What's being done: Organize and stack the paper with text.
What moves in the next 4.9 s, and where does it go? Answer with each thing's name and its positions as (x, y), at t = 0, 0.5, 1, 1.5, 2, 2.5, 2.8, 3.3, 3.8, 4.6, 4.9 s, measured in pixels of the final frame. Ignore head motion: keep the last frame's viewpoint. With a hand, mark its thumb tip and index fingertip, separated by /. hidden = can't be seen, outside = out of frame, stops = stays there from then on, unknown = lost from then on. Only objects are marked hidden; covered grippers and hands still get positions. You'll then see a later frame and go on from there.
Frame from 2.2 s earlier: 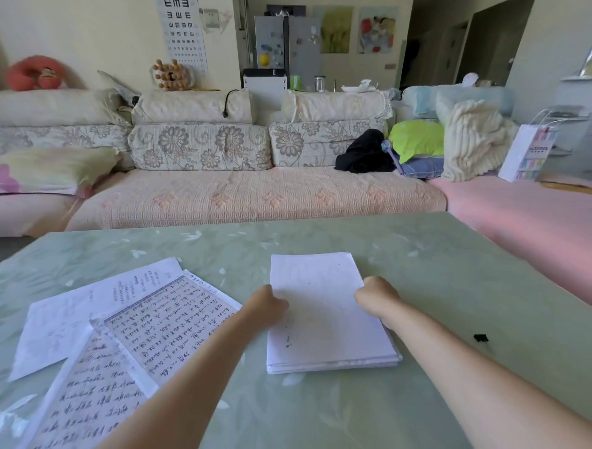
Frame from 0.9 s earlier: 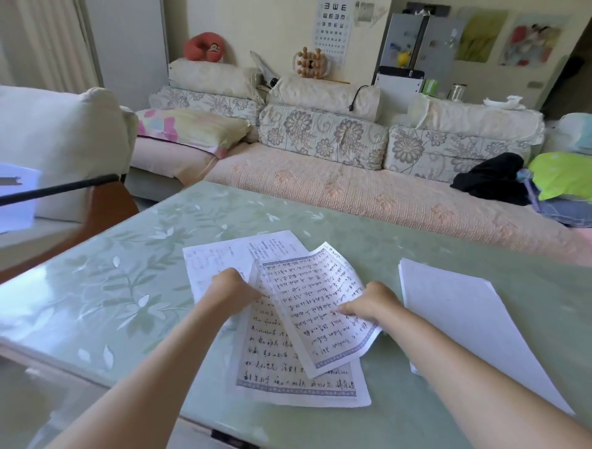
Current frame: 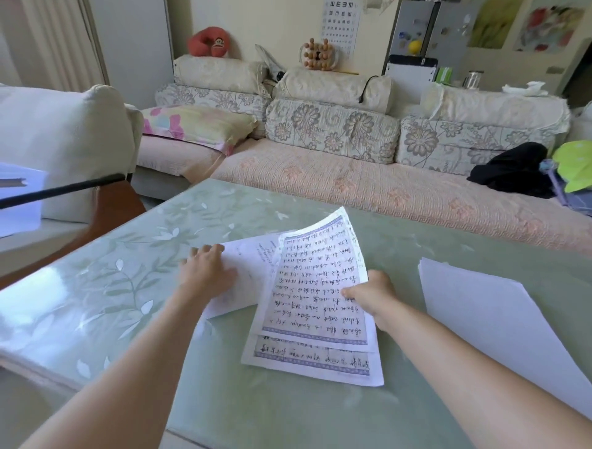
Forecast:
handwritten sheet with purple border: (314, 282) (311, 275) (334, 298) (324, 302) (412, 223) (545, 269) (553, 265) (519, 326) (515, 344) (499, 340) (499, 340)
second handwritten sheet with purple border: (313, 359) (312, 349) (319, 363) (326, 381) (397, 322) hidden hidden hidden hidden hidden hidden
white sheet with faint writing: (248, 268) (244, 279) (266, 293) (250, 329) hidden hidden hidden hidden hidden hidden hidden
left hand: (233, 268)/(221, 246) (231, 270)/(213, 261) (248, 263)/(260, 295) (285, 302)/(287, 288) (364, 236)/(361, 220) (469, 278)/(492, 257) (495, 272)/(482, 249) (461, 315)/(456, 312) (471, 329)/(447, 289) outside outside
right hand: (342, 294)/(348, 284) (338, 281)/(340, 270) (355, 306)/(358, 293) (358, 308)/(356, 290) (448, 256)/(447, 242) (582, 303)/(591, 276) (586, 298)/outside (588, 343)/(569, 325) outside outside outside

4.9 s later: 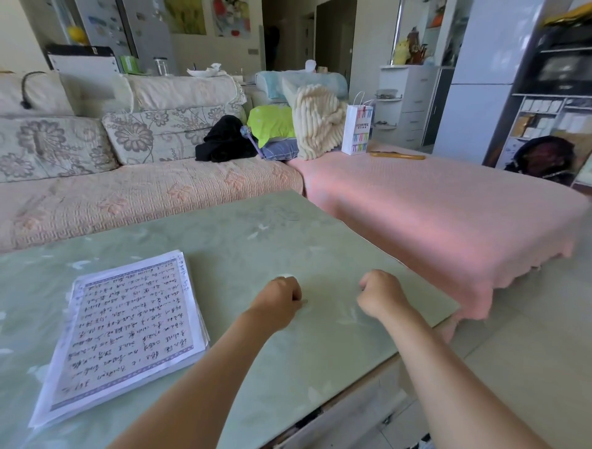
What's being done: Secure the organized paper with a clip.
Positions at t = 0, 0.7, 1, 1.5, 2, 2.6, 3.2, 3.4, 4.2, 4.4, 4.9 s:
black binder clip: (298, 299) (123, 319) (120, 326) (113, 337) stops
black binder clip: (244, 360) (244, 360) (244, 360) (232, 335) (142, 302) (50, 317) (51, 313) (45, 298) (58, 306) (28, 318) hidden
left hand: (301, 300)/(296, 300) (125, 317)/(130, 319) (160, 318)/(165, 302) (228, 346)/(230, 331) (137, 295)/(139, 292) (57, 320)/(50, 318) (50, 319)/(51, 317) (26, 295)/(30, 294) (47, 301)/(52, 307) (36, 321)/(33, 329) (19, 345)/(18, 322)
right hand: (373, 300)/(363, 299) (197, 293)/(179, 297) (229, 343)/(221, 337) (239, 344)/(232, 339) (142, 303)/(136, 300) (60, 315)/(59, 320) (72, 314)/(66, 320) (63, 302)/(55, 309) (63, 307)/(57, 311) (87, 310)/(82, 302) (117, 332)/(116, 334)

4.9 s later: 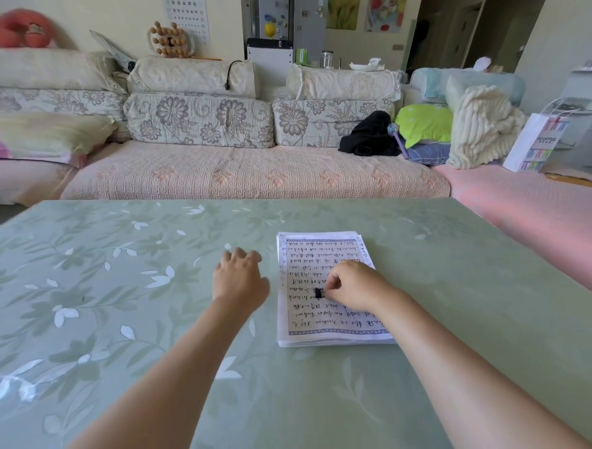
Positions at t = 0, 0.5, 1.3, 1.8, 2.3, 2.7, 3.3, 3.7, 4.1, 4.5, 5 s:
handwritten sheet with purple border: (328, 287) (328, 287) (328, 287) (328, 287) (328, 287) (328, 287) (328, 287) (328, 287) (328, 287) (329, 280) (333, 272)
black binder clip: (319, 293) (302, 272) (301, 262) (303, 247) (289, 262) (256, 256) (244, 264) (219, 281) stops
black binder clip: hidden hidden hidden hidden hidden (238, 291) (234, 294) (213, 295) (192, 296) stops
left hand: (262, 274)/(259, 256) (307, 281)/(314, 270) (308, 264)/(307, 261) (295, 240)/(299, 244) (287, 252)/(293, 258) (258, 258)/(255, 256) (235, 295)/(246, 293) (201, 288)/(206, 276) (304, 313)/(297, 291) (315, 343)/(313, 303) (316, 345)/(314, 304)
right hand: (328, 290)/(326, 291) (309, 275)/(309, 285) (307, 269)/(306, 272) (309, 251)/(305, 254) (297, 261)/(290, 264) (264, 260)/(261, 255) (244, 268)/(245, 264) (223, 279)/(225, 260) (313, 298)/(313, 281) (324, 348)/(318, 297) (330, 320)/(327, 302)

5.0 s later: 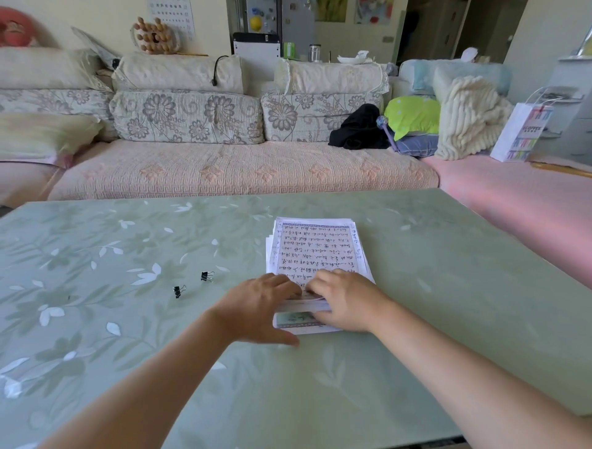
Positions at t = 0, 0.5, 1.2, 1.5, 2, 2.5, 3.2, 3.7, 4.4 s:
stack of blank white paper: (301, 322) (308, 300) (296, 335) (313, 343) (306, 205) (306, 224) (308, 229) (295, 234) (306, 254)
handwritten sheet with purple border: (317, 264) (317, 262) (303, 275) (308, 270) (305, 213) (303, 238) (308, 239) (290, 242) (305, 257)
left hand: (298, 334)/(297, 295) (291, 294)/(295, 283) (279, 286)/(282, 284) (277, 288)/(276, 267) (273, 242)/(268, 216) (285, 200)/(257, 178) (275, 211)/(265, 183) (298, 183)/(298, 160) (256, 217)/(232, 203)
right hand: (313, 311)/(311, 293) (307, 312)/(307, 288) (310, 338)/(300, 303) (340, 282)/(350, 255) (340, 216)/(352, 202) (346, 211)/(358, 187) (354, 212)/(371, 179) (345, 190)/(363, 176) (359, 251)/(361, 237)

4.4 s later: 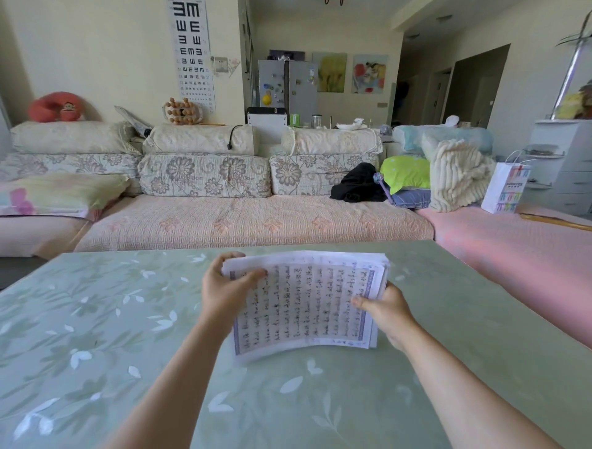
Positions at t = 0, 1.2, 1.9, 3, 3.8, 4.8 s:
stack of blank white paper: (305, 303) (308, 310) (308, 312) (310, 310) (309, 261) (302, 276)
handwritten sheet with purple border: (305, 305) (308, 313) (309, 314) (310, 312) (309, 265) (302, 282)
left hand: (264, 271)/(246, 260) (275, 239)/(274, 218) (321, 273)/(324, 262) (256, 274)/(243, 233) (285, 237)/(285, 225) (265, 200)/(260, 200)
right hand: (352, 300)/(353, 288) (368, 295)/(359, 280) (371, 295)/(361, 287) (366, 295)/(362, 292) (335, 288)/(340, 263) (330, 268)/(335, 248)

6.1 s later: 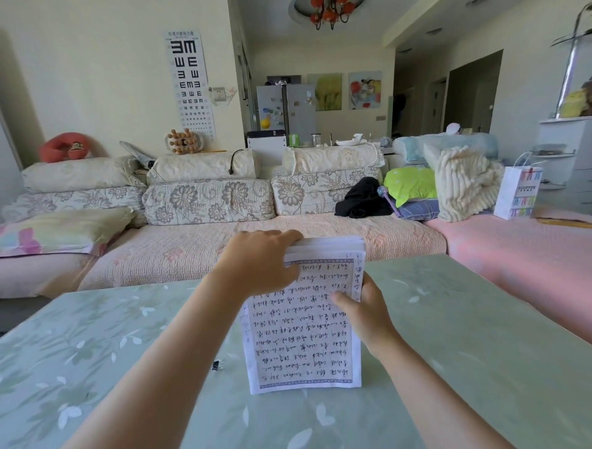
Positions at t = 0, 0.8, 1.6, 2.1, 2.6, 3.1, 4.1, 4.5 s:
stack of blank white paper: (303, 317) (301, 313) (285, 344) (293, 342) (292, 348) (285, 352) (287, 351) (293, 349)
handwritten sheet with purple border: (303, 321) (301, 319) (285, 347) (294, 346) (293, 352) (285, 357) (288, 356) (294, 354)
black binder clip: hidden (187, 386) (187, 386) (187, 386) (187, 386) (187, 386) outside (256, 443)
left hand: (303, 258)/(306, 232) (267, 307)/(262, 285) (280, 312)/(287, 287) (232, 326)/(229, 314) (231, 339)/(231, 324) (227, 346)/(229, 327) outside (217, 324)/(221, 290)
right hand: (332, 296)/(332, 278) (337, 297)/(335, 276) (339, 303)/(334, 294) (354, 326)/(346, 312) (357, 325)/(364, 302) (256, 317)/(249, 308) stops

